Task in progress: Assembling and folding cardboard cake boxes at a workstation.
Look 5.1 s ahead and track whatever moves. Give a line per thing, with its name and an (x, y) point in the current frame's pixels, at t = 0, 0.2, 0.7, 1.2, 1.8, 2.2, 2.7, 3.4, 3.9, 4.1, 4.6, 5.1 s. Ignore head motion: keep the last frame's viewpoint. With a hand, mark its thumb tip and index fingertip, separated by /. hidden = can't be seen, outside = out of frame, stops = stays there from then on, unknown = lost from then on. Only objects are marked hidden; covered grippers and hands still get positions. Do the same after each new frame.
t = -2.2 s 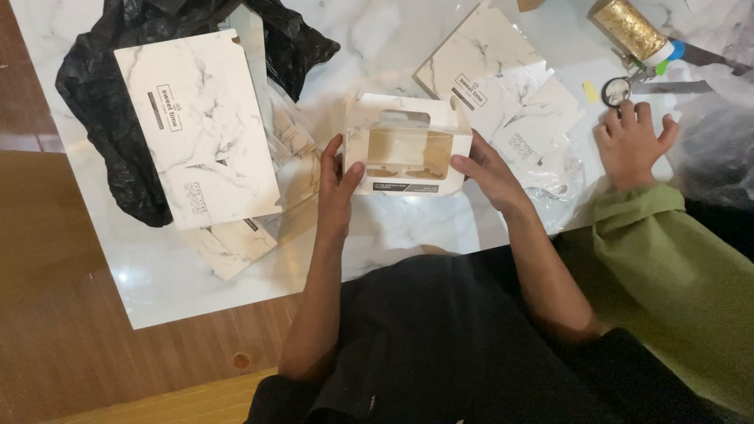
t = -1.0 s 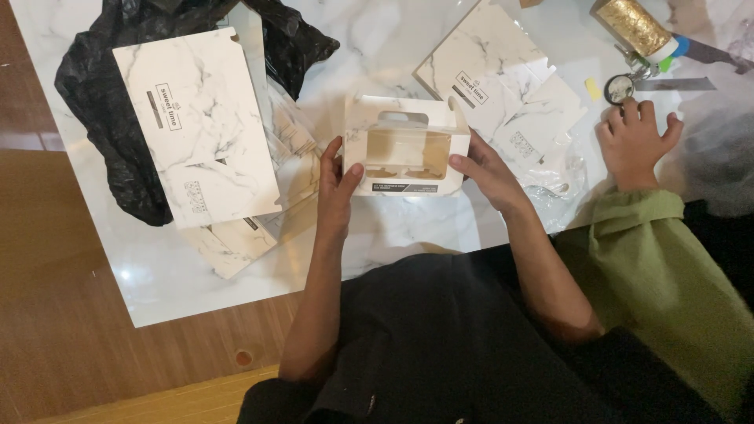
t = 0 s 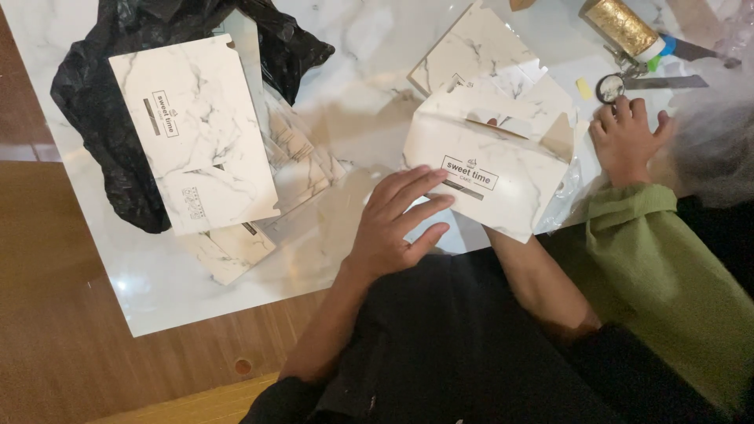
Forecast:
assembled marble-print cake box: (489, 159) (487, 161) (485, 162) (480, 158) (464, 161) (463, 159) (449, 148) (409, 135) (413, 107) (407, 105) (396, 129) outside
left hand: (452, 224)/(456, 197) (440, 216)/(447, 198) (435, 209)/(445, 197) (431, 211)/(425, 181) (435, 233)/(412, 172) (433, 227)/(412, 174) (408, 193)/(389, 148) (339, 159)/(341, 146) (340, 164)/(343, 137) (327, 170)/(334, 157) (338, 160)/(327, 138) (345, 181)/(333, 158)
right hand: (479, 133)/(468, 119) (486, 137)/(474, 124) (513, 160)/(499, 149) (520, 165)/(503, 155) (522, 169)/(501, 160) (501, 128)/(476, 122) (502, 127)/(476, 122) (513, 133)/(482, 106) (506, 130)/(487, 104) (509, 131)/(481, 122) (450, 184)/(494, 85) (414, 53)/outside

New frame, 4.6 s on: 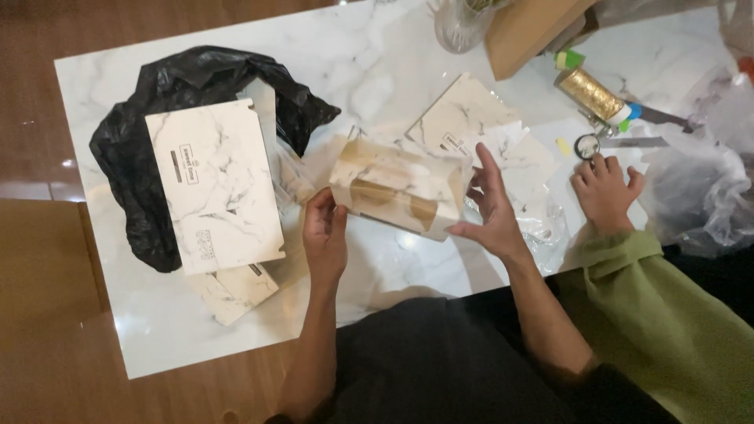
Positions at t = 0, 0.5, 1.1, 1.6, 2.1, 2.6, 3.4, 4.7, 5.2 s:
assembled marble-print cake box: (396, 184) (382, 53) (376, 99) stops
foldable marble-print cake box: (481, 135) (481, 135) (481, 135) (476, 166) (492, 184) (523, 203) (449, 265) (366, 265) (382, 283)
left hand: (343, 210)/(334, 190) (349, 228)/(338, 207) (344, 232)/(342, 217) (399, 186)/(383, 160) (389, 179)/(384, 159) (413, 208)/(395, 183) (340, 212)/(372, 209) (286, 224)/(330, 216) (285, 229)/(326, 220)
right hand: (445, 234)/(482, 149) (413, 119)/(456, 57) (420, 91)/(443, 37) (443, 215)/(462, 187) (481, 227)/(521, 209) (523, 222)/(531, 202) (500, 328)/(475, 231) (444, 303)/(464, 267) (391, 309)/(375, 279)

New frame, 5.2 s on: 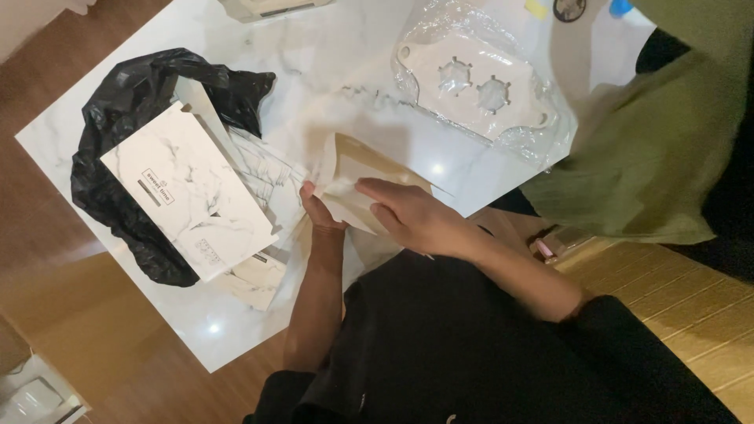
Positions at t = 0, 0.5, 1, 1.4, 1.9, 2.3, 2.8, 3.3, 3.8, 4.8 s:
foldable marble-print cake box: (368, 186) (373, 192) (381, 196) (380, 195) (380, 176) (369, 168) (395, 185) (368, 153) (299, 109) (316, 102)
white cardboard cupcake insert: (474, 86) (474, 86) (474, 86) (474, 86) (474, 86) (474, 86) (474, 86) (462, 90) (459, 85) (469, 70)
clear plastic pack of cardboard inserts: (474, 82) (474, 82) (474, 82) (474, 82) (474, 82) (474, 82) (474, 82) (462, 84) (454, 76) (458, 59)
left hand: (298, 181)/(335, 158) (302, 179)/(337, 154) (308, 178)/(337, 151) (314, 181)/(338, 149) (311, 160)/(313, 130) (289, 188)/(300, 144) (376, 266)/(352, 186) (367, 192)/(321, 174) (334, 153)/(269, 153) (477, 134)/(483, 87)
right hand: (383, 207)/(362, 186) (354, 199)/(340, 199) (382, 226)/(375, 198) (388, 216)/(382, 186) (443, 189)/(454, 197) (451, 168)/(446, 140) (561, 127)/(553, 122) (542, 131)/(528, 116) (520, 110)/(530, 117) (540, 126)/(538, 127)

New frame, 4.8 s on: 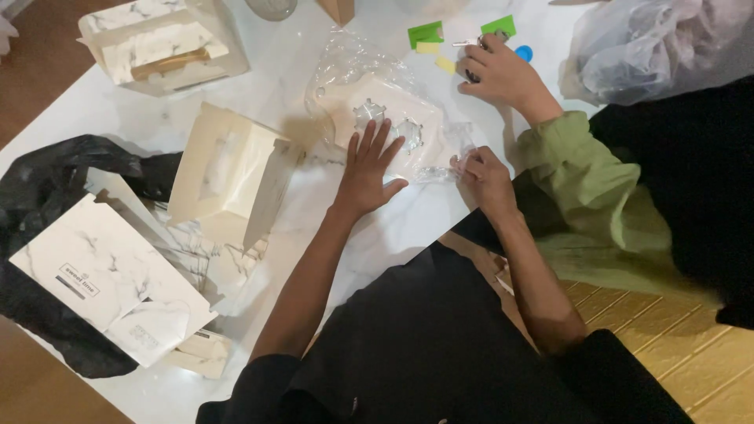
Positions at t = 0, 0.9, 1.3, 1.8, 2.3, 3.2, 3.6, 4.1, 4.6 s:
white cardboard cupcake insert: (389, 124) (403, 119) (406, 129) (424, 156) (425, 156) (410, 141) (413, 146) (422, 155) (566, 192)
clear plastic pack of cardboard inserts: (377, 114) (393, 107) (397, 115) (398, 110) (390, 113) (383, 120) (383, 120) (385, 125) (373, 123)
left hand: (405, 181)/(402, 139) (408, 180)/(400, 140) (405, 181)/(392, 137) (437, 141)/(463, 112) (437, 118)/(438, 117) (459, 203)/(458, 194) (456, 202)/(456, 196) (444, 214)/(456, 150) (415, 167)/(391, 131)
right hand: (461, 169)/(458, 170) (460, 184)/(454, 177) (461, 188)/(473, 176) (457, 212)/(465, 178) (460, 205)/(459, 204) (465, 195)/(461, 190) (465, 198)/(460, 193) (487, 194)/(485, 199) (694, 258)/(684, 244)

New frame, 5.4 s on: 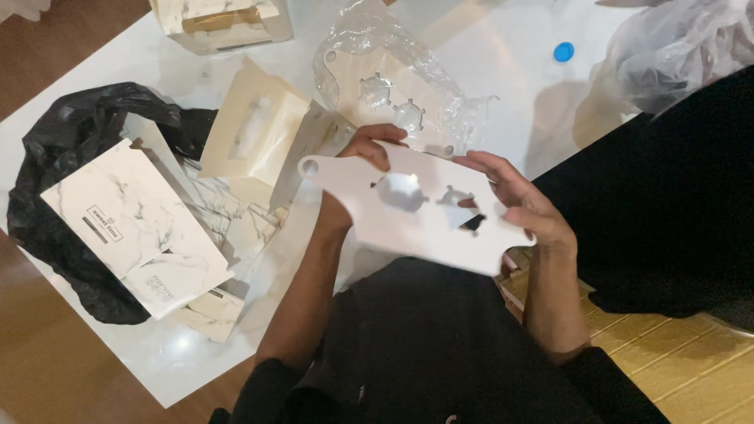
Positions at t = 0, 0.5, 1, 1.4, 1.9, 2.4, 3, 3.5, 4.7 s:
white cardboard cupcake insert: (426, 206) (421, 161) (430, 167) (426, 161) (418, 173) (397, 192) (396, 191) (393, 184) (400, 215)
left hand: (392, 185)/(383, 173) (369, 159)/(382, 161) (376, 149)/(392, 161) (382, 147)/(380, 139) (412, 178)/(416, 167) (383, 232)/(376, 222) (386, 229)/(378, 217) (382, 208)/(349, 178) (379, 197)/(378, 190)
right hand: (508, 220)/(470, 151) (478, 184)/(494, 155) (463, 161)/(465, 143) (458, 167)/(464, 150) (422, 173)/(423, 165) (419, 223)/(420, 215) (416, 220)/(420, 214) (415, 204)/(439, 178) (416, 188)/(420, 184)

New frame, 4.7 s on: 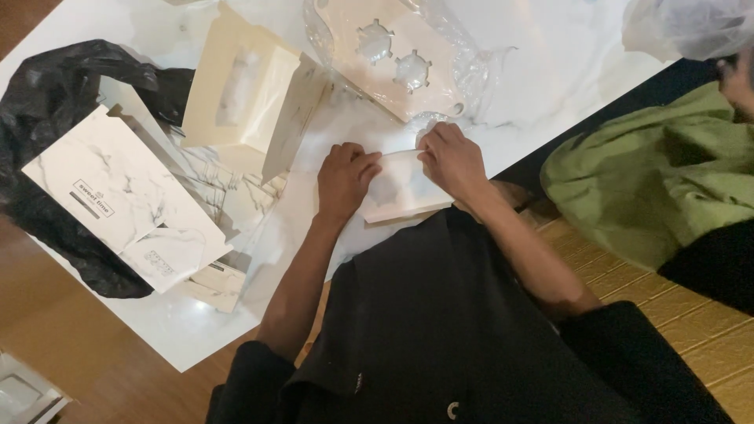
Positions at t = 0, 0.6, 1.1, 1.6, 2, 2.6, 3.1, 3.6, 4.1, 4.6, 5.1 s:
white cardboard cupcake insert: (403, 185) (404, 204) (403, 195) (398, 192) (388, 191) (387, 172) (407, 169) (405, 170) (414, 97) (439, 84) (414, 118)
left hand: (381, 166)/(379, 158) (393, 239)/(389, 187) (391, 208)/(385, 176) (388, 209)/(379, 175) (388, 206)/(370, 161) (356, 172)/(328, 150) (364, 131)/(357, 102) (377, 138)/(348, 99) (309, 100)/(293, 50) (375, 114)/(347, 113) (342, 115)/(349, 113)
right hand: (420, 155)/(425, 150) (429, 230)/(427, 184) (428, 200)/(420, 170) (423, 197)/(413, 170) (407, 218)/(395, 170) (418, 192)/(403, 145) (428, 158)/(403, 133) (416, 159)/(390, 157) (452, 99)/(436, 110) (458, 114)/(446, 128) (430, 143)/(419, 125)

